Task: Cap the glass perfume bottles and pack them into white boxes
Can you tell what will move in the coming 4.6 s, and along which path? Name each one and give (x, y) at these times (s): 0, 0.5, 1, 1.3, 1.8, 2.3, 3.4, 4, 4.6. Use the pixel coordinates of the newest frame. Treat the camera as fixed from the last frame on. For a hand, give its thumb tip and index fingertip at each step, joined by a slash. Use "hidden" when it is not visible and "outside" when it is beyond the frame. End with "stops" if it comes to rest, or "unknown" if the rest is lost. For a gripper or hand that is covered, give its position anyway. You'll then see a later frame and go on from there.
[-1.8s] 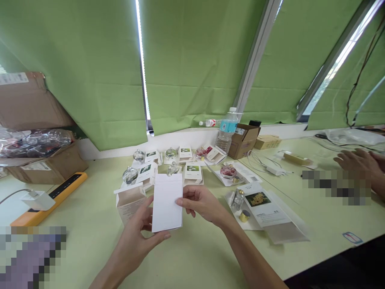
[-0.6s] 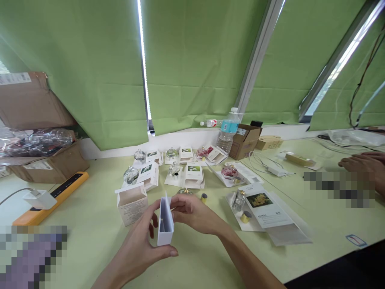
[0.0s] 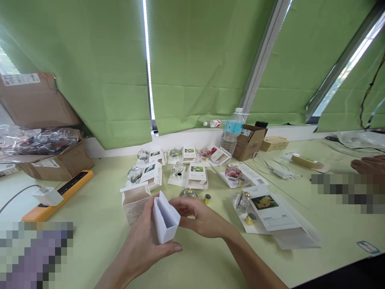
white folded cardboard insert: (165, 218) (159, 224) (154, 246) (158, 237) (173, 200) (172, 199) (169, 191) (163, 189) (163, 189)
white perfume box with printed text: (137, 204) (137, 204) (137, 204) (137, 204) (137, 204) (140, 202) (158, 216) (159, 216) (161, 215)
left hand: (178, 243)/(161, 197) (168, 237)/(165, 200) (154, 242)/(181, 231) (144, 213)/(161, 210) (129, 199)/(128, 194) (138, 201)/(135, 192) (153, 211)/(152, 196) (152, 210)/(148, 200) (151, 212)/(151, 199)
right hand: (174, 220)/(164, 209) (171, 227)/(165, 198) (171, 233)/(167, 221) (175, 223)/(173, 218) (185, 193)/(181, 192) (184, 193)/(181, 193) (185, 191)/(182, 186) (175, 183)/(175, 189) (167, 185)/(165, 176)

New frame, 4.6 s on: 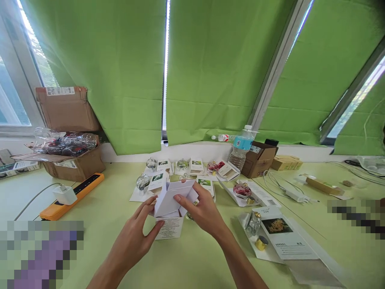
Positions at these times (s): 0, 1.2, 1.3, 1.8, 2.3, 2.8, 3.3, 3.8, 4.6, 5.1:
left hand: (160, 221)/(160, 208) (161, 220)/(161, 207) (160, 219)/(162, 206) (164, 220)/(166, 203) (164, 219)/(166, 203) (161, 216)/(164, 206) (163, 217)/(164, 204) (164, 216)/(164, 204) (168, 221)/(166, 207) (165, 219)/(163, 205)
right hand: (178, 196)/(177, 186) (180, 199)/(181, 185) (178, 199)/(180, 186) (177, 200)/(179, 195) (176, 201)/(180, 200) (178, 202)/(180, 199) (178, 203)/(184, 206) (186, 198)/(183, 184) (187, 199)/(192, 207) (187, 206)/(184, 206)

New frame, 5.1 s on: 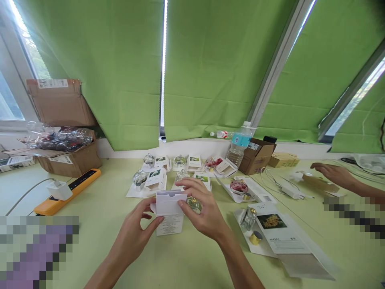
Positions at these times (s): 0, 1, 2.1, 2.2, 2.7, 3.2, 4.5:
white folded cardboard insert: (170, 202) (166, 206) (157, 197) stops
white perfume box with printed text: (170, 223) (166, 219) (158, 208) stops
gold bottle cap: hidden hidden (210, 212) (210, 212) (210, 212) (214, 205) (183, 229)
left hand: (160, 215)/(159, 201) (158, 213)/(154, 197) (150, 207)/(141, 189) (151, 207)/(141, 189) (151, 217)/(152, 216) (158, 223)/(160, 221) (179, 231)/(187, 227)
right hand: (182, 202)/(179, 202) (179, 211)/(171, 213) (204, 183)/(198, 179) (204, 183)/(199, 179) (210, 207)/(208, 199) (212, 210)/(212, 211) (184, 237)/(181, 233)

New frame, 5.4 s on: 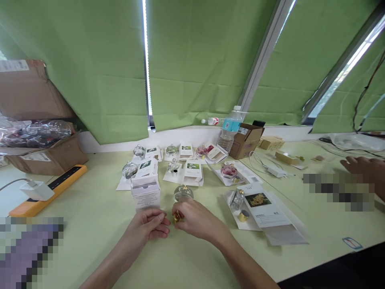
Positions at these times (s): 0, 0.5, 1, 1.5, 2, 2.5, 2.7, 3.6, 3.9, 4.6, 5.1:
gold bottle cap: (176, 217) (174, 224) stops
left hand: (165, 214)/(167, 217) (166, 213)/(170, 222) (165, 212)/(175, 223) (159, 210)/(172, 211) (156, 206)/(170, 204) (162, 213)/(166, 216) (162, 213)/(166, 218) (164, 215)/(167, 221) (166, 219)/(167, 217) (185, 198)/(185, 188) (182, 199)/(185, 192)
right hand: (181, 225)/(178, 222) (170, 217)/(165, 211) (169, 220)/(164, 218) (166, 215)/(167, 214) (169, 205)/(168, 207) (189, 184)/(185, 183) (188, 186)/(185, 186) (187, 189)/(186, 193) (189, 188)/(187, 196) stops

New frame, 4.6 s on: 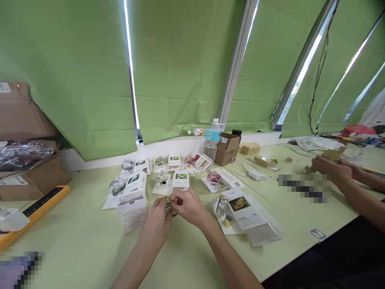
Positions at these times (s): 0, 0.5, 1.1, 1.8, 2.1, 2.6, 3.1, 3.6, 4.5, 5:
right hand: (175, 202)/(174, 206) (175, 202)/(173, 207) (175, 202)/(174, 207) (175, 202)/(174, 207) (175, 202)/(174, 208) (175, 203)/(174, 209) (175, 202)/(174, 208) (175, 203)/(174, 208) (172, 199)/(170, 203) (176, 193)/(174, 196)

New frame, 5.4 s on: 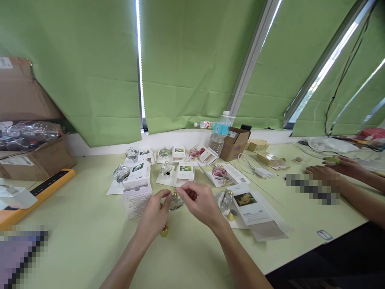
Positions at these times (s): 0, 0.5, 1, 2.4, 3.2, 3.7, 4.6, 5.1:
gold bottle cap: (164, 231) (165, 230) (172, 223) (178, 187) (177, 190) stops
right hand: (180, 191)/(180, 199) (168, 239)/(169, 233) (174, 229)/(172, 229) (178, 190)/(175, 185) (177, 192)/(175, 195) (186, 190)/(177, 184) (176, 203)/(180, 200) (175, 202)/(180, 202)

